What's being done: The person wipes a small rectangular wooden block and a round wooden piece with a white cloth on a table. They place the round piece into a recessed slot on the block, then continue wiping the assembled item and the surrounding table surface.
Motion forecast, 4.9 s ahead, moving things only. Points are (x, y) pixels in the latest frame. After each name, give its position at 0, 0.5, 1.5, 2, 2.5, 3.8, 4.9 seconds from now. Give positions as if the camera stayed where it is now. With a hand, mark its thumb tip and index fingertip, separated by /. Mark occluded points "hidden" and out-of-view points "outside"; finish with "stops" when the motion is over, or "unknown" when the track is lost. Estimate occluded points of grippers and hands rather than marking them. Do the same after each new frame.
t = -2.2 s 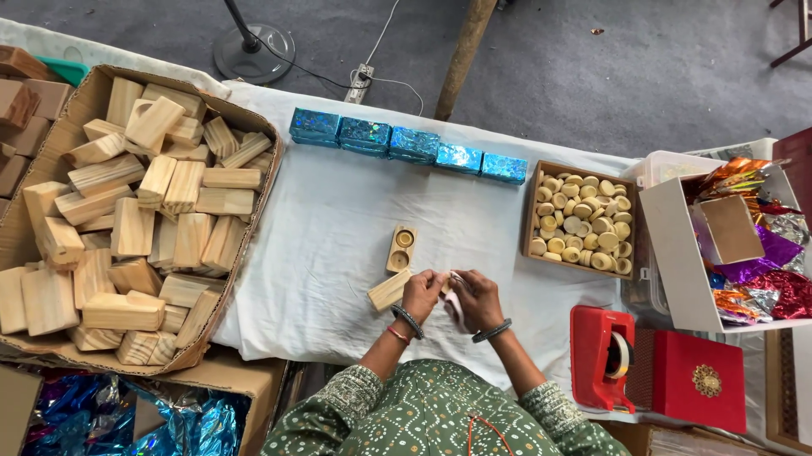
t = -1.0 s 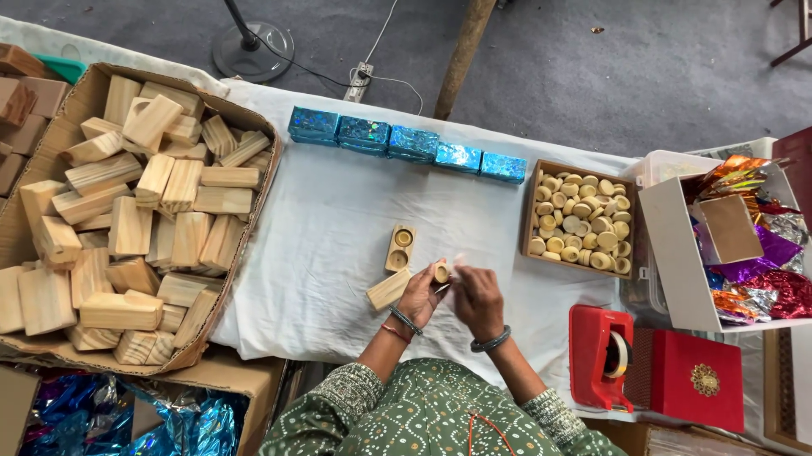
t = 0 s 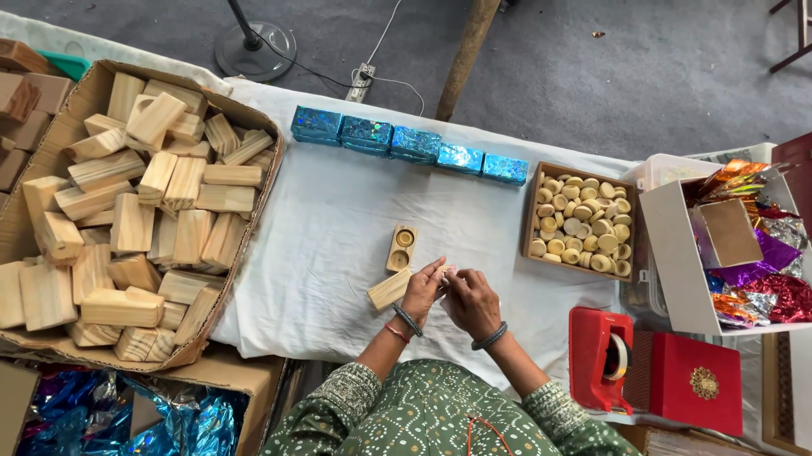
white wiping cloth: (450, 277) (449, 307) (461, 325) (486, 284) (505, 272) stops
small round wooden piece: (445, 275) (447, 276) (400, 260) (400, 263) (400, 263) hidden hidden
wooden block with two round recesses: (401, 250) (401, 250) (401, 250) (401, 250) (401, 250) (404, 269) (402, 258)
plain rectangular wooden block: (390, 289) (390, 289) (390, 289) (396, 285) (414, 292) (419, 266) (396, 241)
left hand: (440, 270)/(445, 258) (443, 276)/(444, 269) (400, 261)/(396, 244) (381, 278)/(375, 266) (402, 308)/(402, 308) (397, 279)/(397, 261) (400, 266)/(388, 234)
right hand: (447, 291)/(445, 277) (453, 280)/(452, 267) (461, 309)/(463, 300) (493, 270)/(495, 260) (431, 295)/(446, 271) (422, 300)/(426, 277) (425, 260)/(416, 231)

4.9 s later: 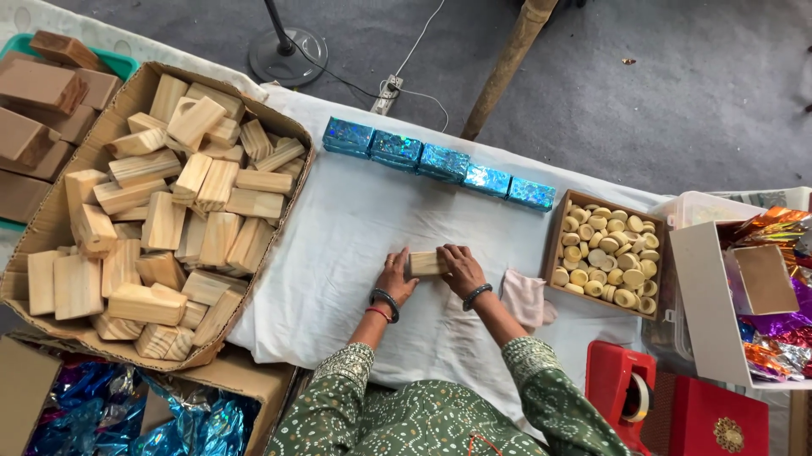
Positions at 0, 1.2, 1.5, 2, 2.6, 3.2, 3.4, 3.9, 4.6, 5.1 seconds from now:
white wiping cloth: (525, 299) (402, 242) (437, 244) (429, 253) (450, 285) (442, 305) (454, 308) (466, 290) (459, 292) (429, 259)
plain rectangular wooden block: (426, 263) (431, 256) (421, 257) (415, 253) (432, 289) (420, 294) (432, 282) (437, 299) (421, 285) (424, 292)
left hand: (417, 280)/(408, 247) (400, 263)/(402, 245) (411, 272)/(407, 243) (415, 269)/(391, 253) (425, 273)/(437, 273) (412, 272)/(428, 274) (436, 291)/(430, 272) (439, 306)/(439, 281) (403, 267)/(408, 258) (413, 269)/(425, 262)
right hand: (443, 277)/(437, 247) (404, 266)/(399, 249) (430, 257)/(433, 243) (428, 269)/(429, 242) (444, 290)/(454, 270) (435, 318)/(443, 295) (444, 312)/(451, 298) (452, 280)/(449, 267) (450, 305)/(453, 285) (433, 268)/(431, 250)

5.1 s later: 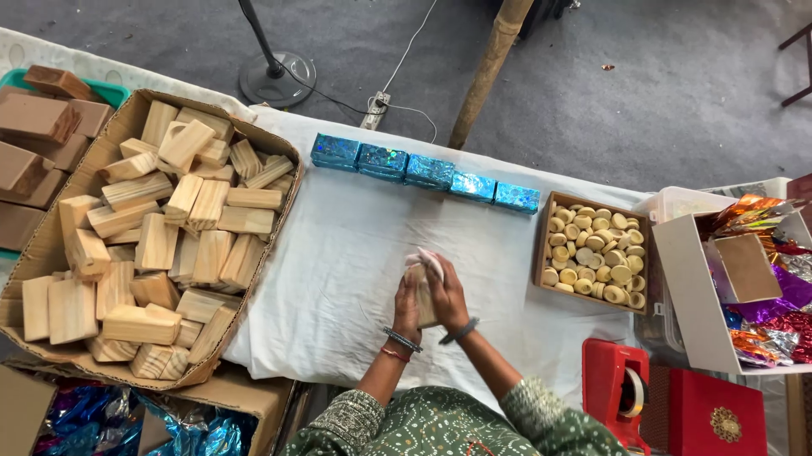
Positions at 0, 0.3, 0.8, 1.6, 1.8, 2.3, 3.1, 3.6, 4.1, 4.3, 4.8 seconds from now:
white wiping cloth: (426, 262) (444, 289) (470, 275) (461, 293) (462, 294) (480, 306) (439, 323) (458, 253) (456, 268) (457, 266) (449, 251)
plain rectangular wooden block: (424, 296) (418, 282) (440, 276) (440, 271) (445, 268) (455, 296) (436, 266) (428, 270) (416, 274) (416, 274) (424, 270)
left hand: (412, 274)/(423, 267) (400, 270)/(403, 267) (432, 283)/(421, 271) (437, 283)/(427, 265) (447, 290)/(435, 274) (448, 276)/(446, 265) (425, 267)/(420, 256) (422, 293)/(401, 262) (414, 292)/(406, 268) stops
right hand: (432, 271)/(428, 254) (439, 302)/(445, 279) (460, 285)/(472, 266) (445, 298)/(465, 276) (459, 289)/(467, 275) (475, 283)/(468, 278) (444, 329)/(436, 309) (458, 264)/(461, 246) (428, 286)/(422, 261) (422, 285)/(419, 261) (444, 270)/(438, 249)

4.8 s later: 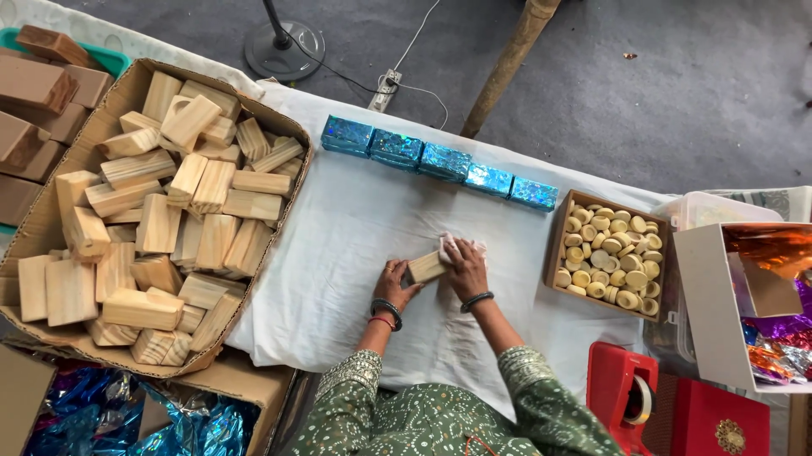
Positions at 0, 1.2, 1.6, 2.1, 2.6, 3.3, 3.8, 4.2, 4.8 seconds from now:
white wiping cloth: (454, 247) (460, 284) (436, 302) (458, 295) (482, 324) (451, 306) (475, 303) (456, 256) (433, 247)
plain rectangular wooden block: (428, 266) (442, 310) (439, 318) (439, 298) (457, 302) (453, 262) (422, 260) (423, 260) (414, 262)
left hand: (422, 288)/(410, 261) (440, 293)/(440, 275) (461, 324)/(422, 273) (429, 277)/(431, 264) (434, 264)/(437, 265) (433, 263)/(436, 256) (417, 272)/(400, 244) (410, 280)/(399, 250) (408, 279)/(400, 251)
right hand: (448, 266)/(442, 244) (457, 290)/(456, 274) (432, 290)/(433, 287) (455, 300)/(457, 283) (479, 298)/(470, 288) (443, 324)/(437, 299) (459, 342)/(463, 301) (456, 259)/(459, 248) (433, 262)/(430, 245)

